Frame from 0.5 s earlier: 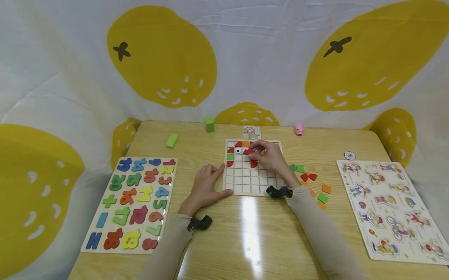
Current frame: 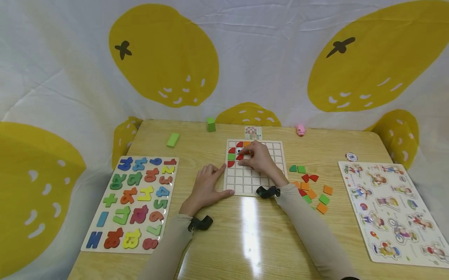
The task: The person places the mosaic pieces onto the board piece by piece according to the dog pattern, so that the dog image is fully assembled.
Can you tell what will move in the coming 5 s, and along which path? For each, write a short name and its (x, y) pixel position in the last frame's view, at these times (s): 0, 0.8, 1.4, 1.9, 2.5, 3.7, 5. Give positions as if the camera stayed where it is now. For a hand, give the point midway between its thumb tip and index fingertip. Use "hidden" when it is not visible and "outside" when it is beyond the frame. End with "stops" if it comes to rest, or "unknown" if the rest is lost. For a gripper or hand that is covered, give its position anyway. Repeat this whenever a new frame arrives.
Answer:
red quarter-circle tile: (314, 177) (313, 176) (312, 176) (286, 152) (239, 164) stops
right hand: (238, 159) (278, 159) (317, 177) (286, 153) (237, 162) (284, 162) (299, 184)

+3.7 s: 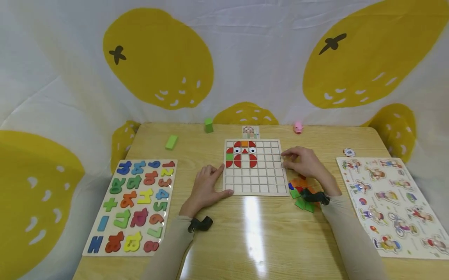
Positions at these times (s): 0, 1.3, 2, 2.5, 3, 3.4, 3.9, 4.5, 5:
orange square tile: (295, 183) (295, 182) (246, 162) stops
light green square tile: (301, 164) (301, 164) (301, 164) (301, 164) (301, 164) (308, 158) (292, 155) (246, 171) (245, 171)
right hand: (282, 160) (297, 182) (246, 164) (245, 166) (261, 158) (307, 158) (292, 154) (246, 173) (246, 174)

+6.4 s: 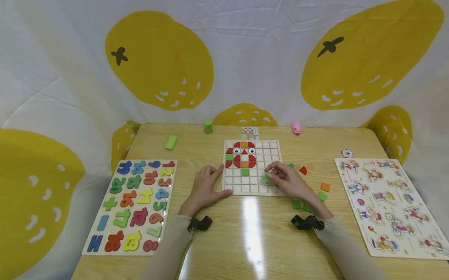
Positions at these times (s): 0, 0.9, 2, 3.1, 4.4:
light green square tile: (267, 178) (245, 179) stops
light green square tile: (296, 204) hidden (292, 191) (245, 188) (246, 188)
right hand: (268, 175) (245, 181) (291, 193) (246, 191) (303, 183)

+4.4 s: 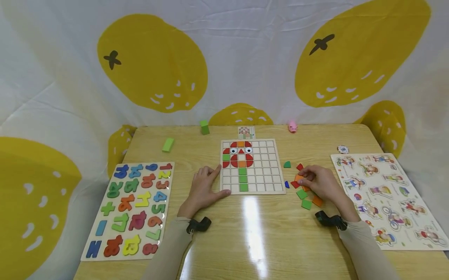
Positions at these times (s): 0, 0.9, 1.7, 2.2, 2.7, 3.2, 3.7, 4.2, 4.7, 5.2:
orange square tile: (299, 178) (250, 171) stops
orange square tile: (306, 188) (306, 188) (306, 186) (296, 168) (251, 178) stops
orange square tile: (317, 201) (317, 201) (317, 201) (317, 201) (317, 201) (317, 201) (317, 201) (316, 200) (301, 181) (259, 170)
right hand: (300, 180) (250, 173) (307, 186) (292, 172) (252, 181) (265, 179) (312, 204) (316, 201) (301, 182) (259, 172)

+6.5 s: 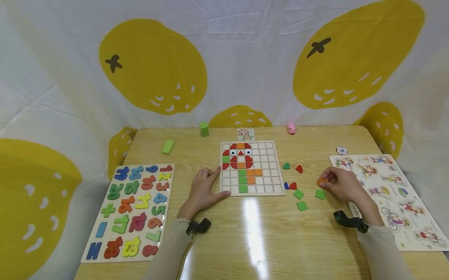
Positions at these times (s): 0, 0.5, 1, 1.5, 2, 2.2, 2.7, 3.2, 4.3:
orange square tile: (321, 181) (271, 174) (259, 179) stops
dark green quarter-circle tile: (286, 166) (286, 166) (286, 166) (286, 166) (286, 165) (275, 167) (265, 170) stops
light green square tile: (298, 194) (298, 194) (298, 194) (298, 194) (298, 194) (298, 194) (298, 194) (298, 194) (300, 181)
right hand: (321, 182) (272, 176) (260, 181) (288, 164) (289, 167) (277, 169) (267, 173) (287, 171) (302, 181)

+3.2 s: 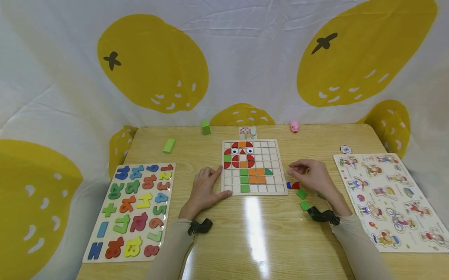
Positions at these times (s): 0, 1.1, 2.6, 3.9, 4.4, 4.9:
light green square tile: (302, 194) (304, 182) (270, 179) stops
light green square tile: (304, 205) (304, 205) (304, 205) (272, 186) stops
right hand: (289, 171) (306, 181) (296, 193) (273, 190) (274, 190) (317, 185)

